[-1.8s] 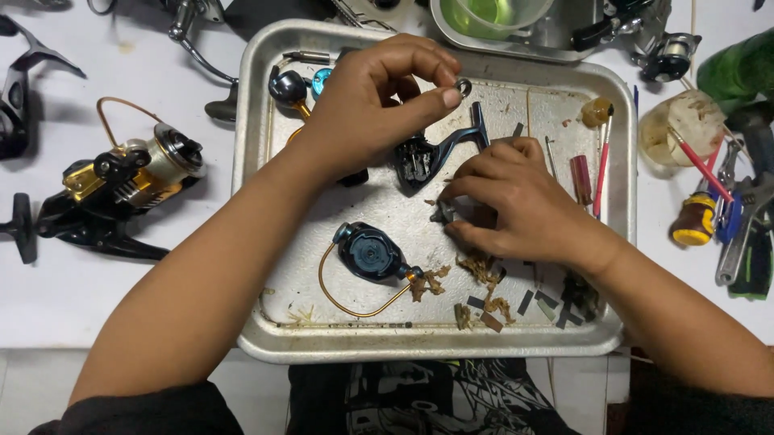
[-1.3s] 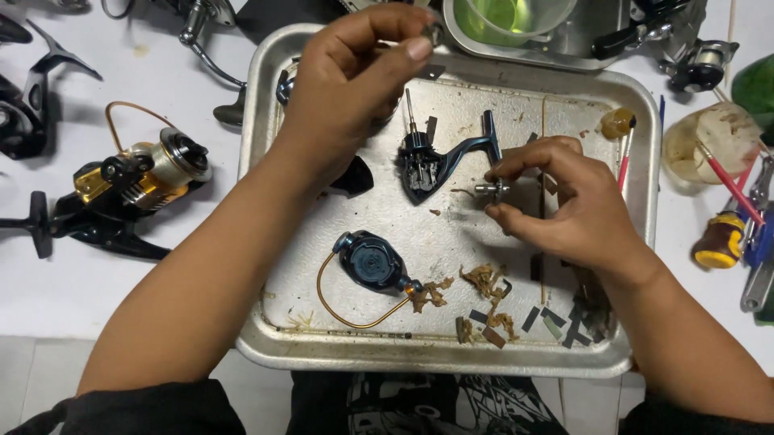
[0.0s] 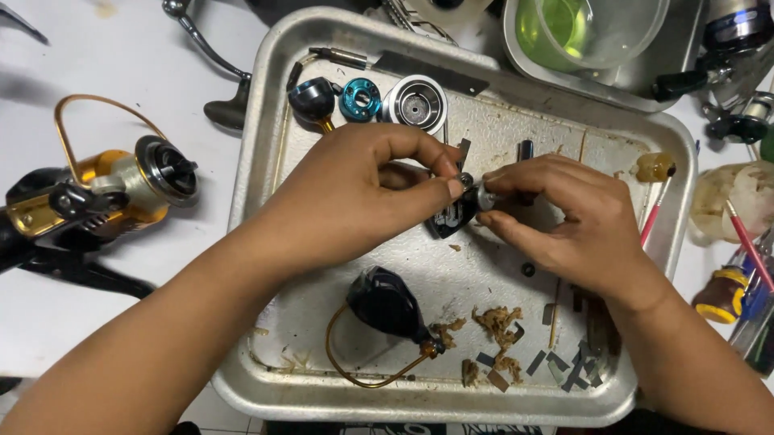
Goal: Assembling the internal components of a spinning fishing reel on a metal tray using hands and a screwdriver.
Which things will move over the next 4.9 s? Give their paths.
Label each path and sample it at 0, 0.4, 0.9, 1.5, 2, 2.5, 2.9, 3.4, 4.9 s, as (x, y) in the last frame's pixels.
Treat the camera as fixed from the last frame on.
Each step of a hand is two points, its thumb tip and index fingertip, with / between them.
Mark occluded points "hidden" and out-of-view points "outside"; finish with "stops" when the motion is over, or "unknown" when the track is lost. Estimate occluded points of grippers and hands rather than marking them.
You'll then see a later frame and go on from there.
grey drive gear: (485, 197) (481, 193) (494, 183) (471, 200) (464, 198) (496, 179) (481, 195) (469, 199) (467, 200)
right hand: (478, 221)/(490, 190) (477, 219)/(490, 187) (492, 211)/(504, 179) (466, 221)/(478, 194) (461, 217)/(475, 192) (492, 205)/(507, 169) (475, 217)/(489, 192) (458, 218)/(471, 196) (458, 212)/(470, 197)

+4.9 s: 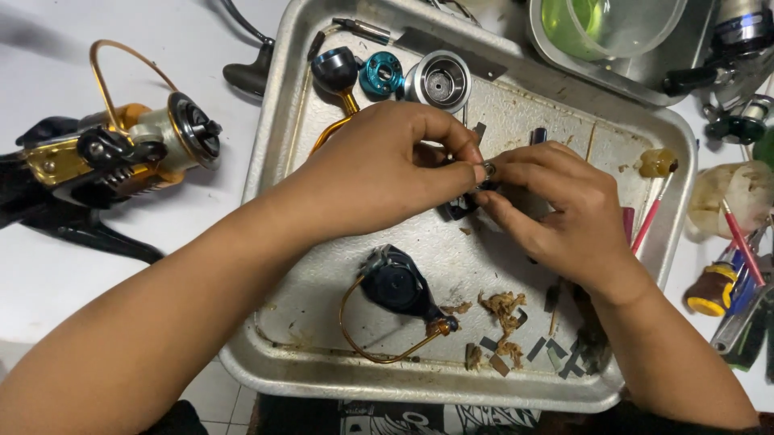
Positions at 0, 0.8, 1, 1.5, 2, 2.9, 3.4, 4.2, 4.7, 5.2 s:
dark blue reel body: (460, 205) (460, 205) (460, 205) (460, 205) (460, 205) (474, 195) (506, 187) (479, 174) (473, 195) (475, 205)
grey drive gear: (490, 181) hidden hidden hidden (493, 180) (495, 175) (522, 167) (514, 165) (513, 185) (521, 194)
small ball bearing: (489, 169) (488, 168) (488, 169) (486, 169) (486, 173) (498, 174) (522, 175) (528, 158) (524, 169) (526, 175)
left hand: (482, 172)/(476, 179) (481, 172)/(478, 179) (480, 173)/(477, 180) (478, 171)/(478, 179) (480, 175)/(479, 183) (492, 180)/(486, 183) (511, 190)/(510, 184) (524, 169)/(518, 161) (518, 174)/(517, 169) (517, 184)/(516, 178)
right hand: (477, 195)/(489, 180) (482, 187)/(487, 179) (481, 187)/(487, 181) (485, 187)/(488, 183) (488, 197)/(494, 164) (493, 201)/(511, 168) (521, 199)/(543, 170) (516, 217)/(533, 160) (524, 218)/(525, 168) (535, 202)/(530, 185)

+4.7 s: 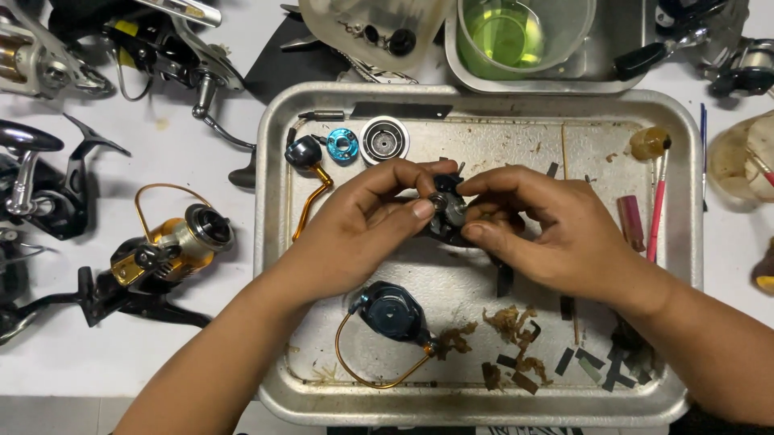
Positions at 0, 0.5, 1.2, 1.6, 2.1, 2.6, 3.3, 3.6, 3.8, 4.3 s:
dark blue reel body: (450, 221) (449, 231) (451, 239) (454, 261) (450, 261) (442, 253) (434, 252) (438, 255) (439, 252) (438, 248)
grey drive gear: (453, 211) (454, 220) (456, 228) (463, 250) (461, 250) (458, 240) hidden hidden hidden (446, 244)
small ball bearing: (437, 202) (439, 207) (440, 211) (451, 231) (451, 231) (446, 223) (442, 220) (443, 221) (442, 218) (434, 208)
left hand: (429, 208)/(433, 203) (430, 216)/(434, 211) (431, 222)/(439, 213) (441, 237)/(444, 234) (444, 237)/(451, 233) (437, 230)/(443, 229) (436, 227)/(435, 227) (438, 228)/(436, 228) (434, 224)/(435, 224) (425, 221)/(434, 209)
right hand: (470, 239)/(463, 194) (466, 225)/(462, 210) (466, 242)/(463, 207) (465, 268)/(464, 231) (459, 265)/(464, 232) (463, 257)/(456, 220) (461, 248)/(457, 242) (465, 259)/(462, 255) (459, 268)/(459, 259) (459, 271)/(453, 250)

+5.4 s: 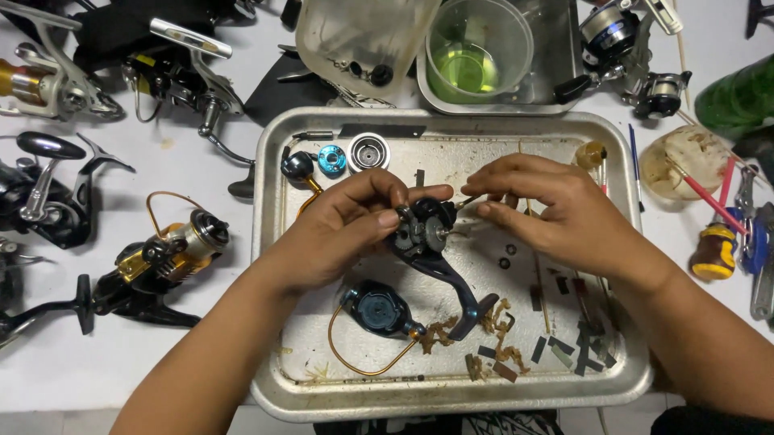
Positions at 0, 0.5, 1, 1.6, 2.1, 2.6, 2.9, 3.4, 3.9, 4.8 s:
dark blue reel body: (421, 244) (415, 245) (414, 243) (390, 240) (377, 233) (382, 231) (381, 228) (377, 218) (386, 229) (386, 233)
grey drive gear: (435, 234) (429, 240) (426, 237) (401, 229) (385, 221) (389, 223) (388, 221) (385, 209) (394, 221) (393, 227)
small ball bearing: (403, 213) (393, 218) (391, 219) (349, 213) (336, 208) (339, 208) (338, 207) (335, 196) (346, 206) (345, 209)
small dark bushing: hidden hidden hidden hidden hidden (535, 186) (541, 180) (520, 213) (525, 173) (499, 161)
left hand: (400, 218)/(403, 211) (389, 222)/(390, 215) (385, 222)/(392, 215) (344, 223)/(353, 210) (333, 214)/(341, 206) (333, 219)/(345, 210) (334, 217)/(345, 209) (333, 208)/(341, 194) (342, 214)/(352, 204) (341, 217)/(351, 209)
right hand: (482, 210)/(465, 190) (474, 214)/(456, 204) (475, 209)/(457, 197) (510, 148)/(508, 127) (448, 221)/(448, 213) (546, 182)/(532, 176) (554, 182)/(538, 171) (531, 216)/(516, 205) (536, 178)/(523, 164) (514, 166)/(503, 145)

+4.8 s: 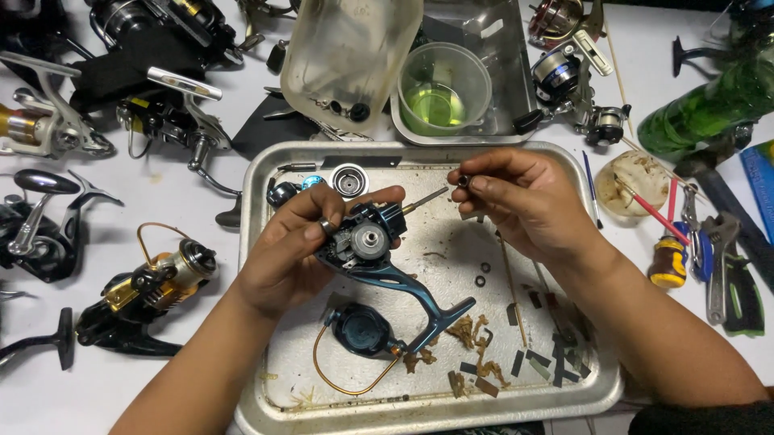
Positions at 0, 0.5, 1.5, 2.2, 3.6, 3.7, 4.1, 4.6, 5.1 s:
small ball bearing: (327, 226) (329, 227) (332, 231) (334, 230) (348, 232) (349, 232) (350, 216) (355, 193) (358, 193)
small dark bushing: (464, 182) (455, 186) (422, 217) (415, 220) (418, 224) (419, 224) hidden hidden hidden
left hand: (323, 233)/(332, 226) (323, 234)/(335, 227) (327, 236)/(337, 232) (330, 233)/(339, 229) (342, 236)/(350, 231) (344, 236)/(351, 231) (344, 219)/(354, 215) (351, 197)/(354, 191) (352, 202)/(362, 193)
right hand: (478, 187)/(467, 168) (472, 185)/(456, 174) (432, 225)/(425, 187) (428, 223)/(423, 204) (419, 230)/(420, 220) (419, 231)/(419, 221) (418, 225)/(414, 214) (415, 223)/(414, 213) (407, 229)/(406, 214)

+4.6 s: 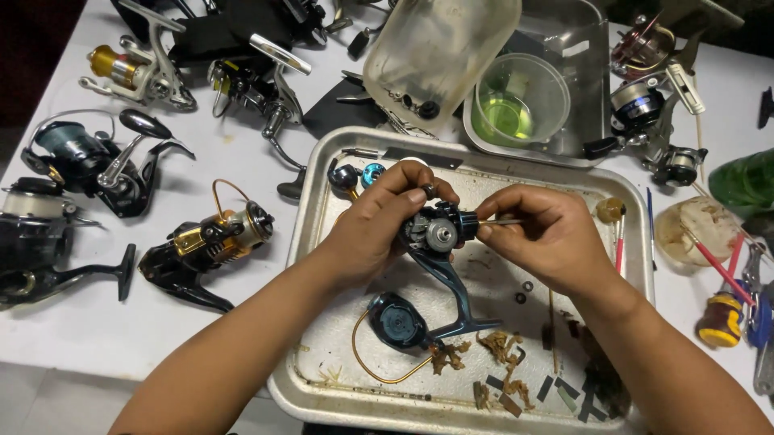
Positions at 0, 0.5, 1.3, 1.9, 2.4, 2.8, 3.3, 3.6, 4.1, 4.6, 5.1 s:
dark blue reel body: (433, 238) (427, 241) (434, 245) (432, 246) (423, 230) (424, 225) (426, 227) (428, 228) (424, 225) (424, 233) (425, 240)
grey drive gear: (441, 234) (430, 237) (435, 239) (433, 241) (424, 222) (427, 218) (431, 221) (432, 222) (429, 217) (429, 223) (428, 228)
small ball bearing: (429, 191) (435, 191) (440, 195) (441, 197) (425, 177) (424, 174) (430, 176) (429, 181) (437, 190) (424, 222) (427, 227)
left hand: (425, 194)/(428, 189) (428, 199)/(438, 192) (429, 200)/(440, 197) (429, 201)/(442, 198) (413, 182)/(426, 179) (413, 182)/(424, 177) (420, 182)/(427, 185) (425, 186)/(430, 182) (419, 180)/(430, 168) (428, 188)/(435, 173) (427, 193)/(435, 173)
right hand: (479, 231)/(479, 221) (473, 235)/(474, 221) (477, 241)/(476, 225) (474, 242)/(470, 230) (485, 220)/(484, 202) (490, 205)/(487, 195) (449, 194)/(450, 171) (429, 180)/(436, 173) (446, 195)/(453, 182) (423, 220)/(434, 216) (428, 229)/(436, 228)

